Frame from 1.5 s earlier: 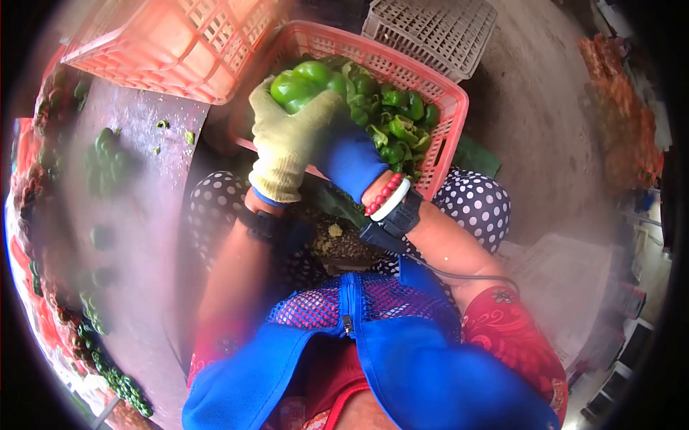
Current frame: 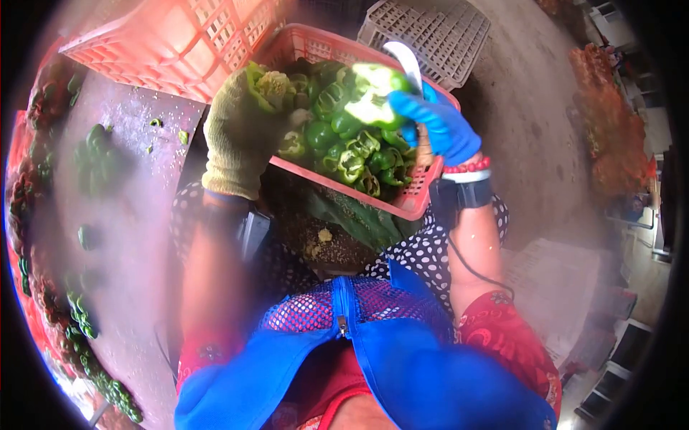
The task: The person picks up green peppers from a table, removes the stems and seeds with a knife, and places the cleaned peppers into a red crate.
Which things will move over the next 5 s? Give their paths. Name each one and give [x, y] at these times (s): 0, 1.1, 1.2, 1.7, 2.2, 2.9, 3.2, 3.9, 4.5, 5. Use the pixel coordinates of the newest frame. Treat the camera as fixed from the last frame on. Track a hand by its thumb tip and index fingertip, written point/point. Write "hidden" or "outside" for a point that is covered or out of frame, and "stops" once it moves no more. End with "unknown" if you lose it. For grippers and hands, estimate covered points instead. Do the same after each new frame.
curved knife with wooden handle: [416, 95] [363, 113] [357, 113] [363, 126] [354, 124] [359, 131] [389, 101] [374, 121] [379, 118] [366, 129]
green bell pepper: [274, 89] [324, 99] [325, 96] [344, 139] [332, 122] [338, 135] [356, 97] hidden hidden hidden
green bell pepper: [89, 279] [89, 279] [89, 279] [89, 279] [89, 279] [89, 279] [89, 279] [89, 279] [84, 279] [88, 228]
green bell pepper: [88, 236] [88, 236] [88, 236] [88, 236] [88, 236] [88, 236] [88, 236] [88, 236] [88, 236] [101, 214]
left hand: [309, 110]/[281, 80] [303, 87]/[314, 76] [302, 86]/[306, 76] [340, 154]/[339, 114] [329, 126]/[315, 124] [270, 102]/[305, 107] [143, 152]/[197, 157] [128, 214]/[131, 222] [86, 277]/[78, 284] [94, 210]/[92, 209]
right hand: [395, 97]/[384, 94] [342, 104]/[335, 93] [329, 115]/[332, 81] [343, 143]/[339, 134] [326, 155]/[322, 101] [369, 133]/[318, 114] [379, 92]/[358, 96] [357, 97]/[352, 98] [375, 90]/[359, 93] [355, 111]/[350, 112]

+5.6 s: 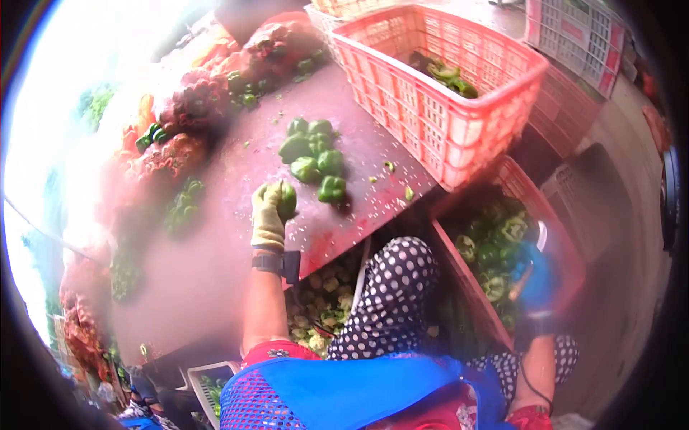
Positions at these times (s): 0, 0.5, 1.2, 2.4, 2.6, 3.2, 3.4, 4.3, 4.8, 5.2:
curved knife with wooden handle: [532, 263] [542, 261] [542, 249] hidden hidden [537, 257] [537, 259] [540, 250] [535, 267] [545, 259]
green bell pepper: [283, 200] [524, 234] [512, 218] [511, 226] [502, 215] [509, 250] [512, 254] [526, 251] stops
left hand: [277, 183]/[273, 182] [526, 248]/[519, 211] [514, 216]/[518, 216] [519, 226]/[518, 218] [510, 233]/[502, 211] [519, 257]/[516, 250] [516, 251]/[519, 246] [519, 260]/[533, 223] [535, 250]/[532, 248] [532, 247]/[526, 250]
right hand: [532, 246]/[524, 247] [542, 248]/[531, 233] [527, 255]/[542, 220] [511, 241]/[514, 224] [518, 253]/[530, 230] [527, 248]/[515, 238] [546, 243]/[523, 237] [523, 250]/[529, 238] [552, 246]/[521, 237] [547, 243]/[535, 224]

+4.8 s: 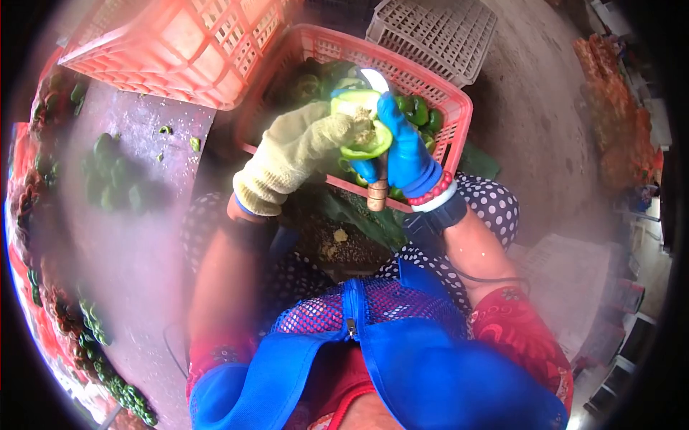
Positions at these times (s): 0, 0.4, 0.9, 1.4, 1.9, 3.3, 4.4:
curved knife with wooden handle: [380, 140] [385, 124] [380, 124] [364, 104] [368, 94] [353, 115] [387, 96]
green bell pepper: [361, 124] [356, 127] [357, 107] [347, 109] [337, 104] [333, 114] hidden
left hand: [352, 123]/[358, 117] [348, 121]/[351, 123] [322, 83]/[341, 97] [346, 129]/[332, 88] [325, 107]/[317, 96] [356, 114]/[346, 83] [351, 100]/[344, 81]
right hand: [387, 99]/[337, 109] [370, 102]/[342, 83] [377, 85]/[337, 92] [323, 143]/[351, 84] [331, 110]/[342, 110] [343, 121]/[340, 91] [368, 90]/[364, 91]

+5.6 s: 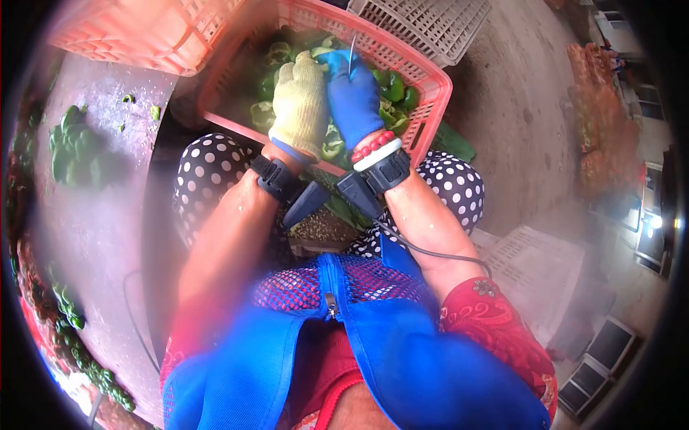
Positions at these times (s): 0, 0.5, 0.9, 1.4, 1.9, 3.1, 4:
curved knife with wooden handle: [351, 60] [382, 71] [358, 89] [356, 98] [340, 115] [324, 142] [393, 75]
green bell pepper: hidden [323, 68] [314, 61] [316, 74] [304, 80] [322, 70] hidden
left hand: [319, 75]/[313, 61] [305, 58]/[316, 56] [282, 40]/[297, 51] [324, 71]/[333, 83] [324, 80]/[325, 80] [341, 81]/[321, 53] [130, 259]/[113, 256]
right hand: [332, 58]/[324, 60] [382, 31]/[357, 33] [332, 59]/[322, 44] [328, 73]/[324, 49] [329, 78]/[318, 66] [346, 49]/[304, 61] [402, 40]/[380, 43]

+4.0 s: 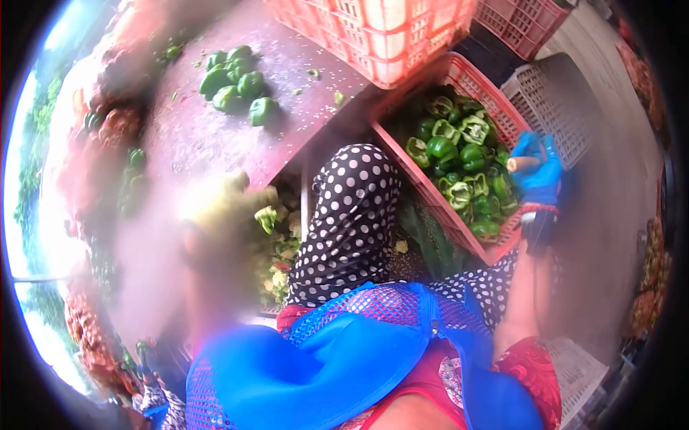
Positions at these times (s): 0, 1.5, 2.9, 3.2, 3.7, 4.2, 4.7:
curved knife with wooden handle: [530, 162] [513, 140] [512, 150] [520, 153] [531, 166] [504, 154] [514, 159]
green bell pepper: [264, 112] [480, 108] [477, 146] [484, 152] [469, 132] [491, 122] [487, 148]
left hand: [268, 193]/[243, 181] [488, 121]/[486, 112] [483, 169]/[478, 131] [483, 158]/[484, 142] [472, 124]/[493, 117] [501, 130]/[493, 94] [497, 156]/[490, 139]
right hand: [543, 138]/[529, 134] [493, 139]/[506, 105] [485, 149]/[485, 119] [508, 147]/[482, 130] [553, 151]/[516, 135] [518, 129]/[492, 133] [499, 148]/[488, 142]

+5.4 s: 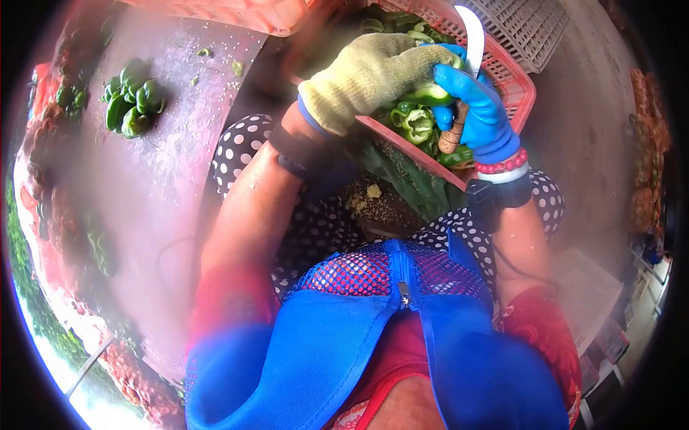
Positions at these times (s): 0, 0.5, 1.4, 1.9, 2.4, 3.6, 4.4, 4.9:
curved knife with wooden handle: [466, 84] [463, 80] [462, 76] [470, 83] [476, 77] [479, 65] [450, 87] [476, 64]
green bell pepper: [433, 84] [446, 62] [433, 63] [440, 66] [444, 68] [452, 56] [429, 51] [454, 42]
left hand: [449, 69]/[451, 64] [426, 32]/[432, 35] [438, 78]/[432, 73] [446, 64]/[437, 74] [431, 47]/[439, 58] [471, 79]/[457, 86] [422, 35]/[437, 51] [387, 15]/[410, 43]
right hand: [444, 69]/[430, 58] [464, 43]/[443, 51] [442, 54]/[425, 57] [464, 38]/[431, 64] [480, 41]/[432, 57] [475, 45]/[435, 49] [414, 85]/[418, 37] [457, 50]/[457, 58]

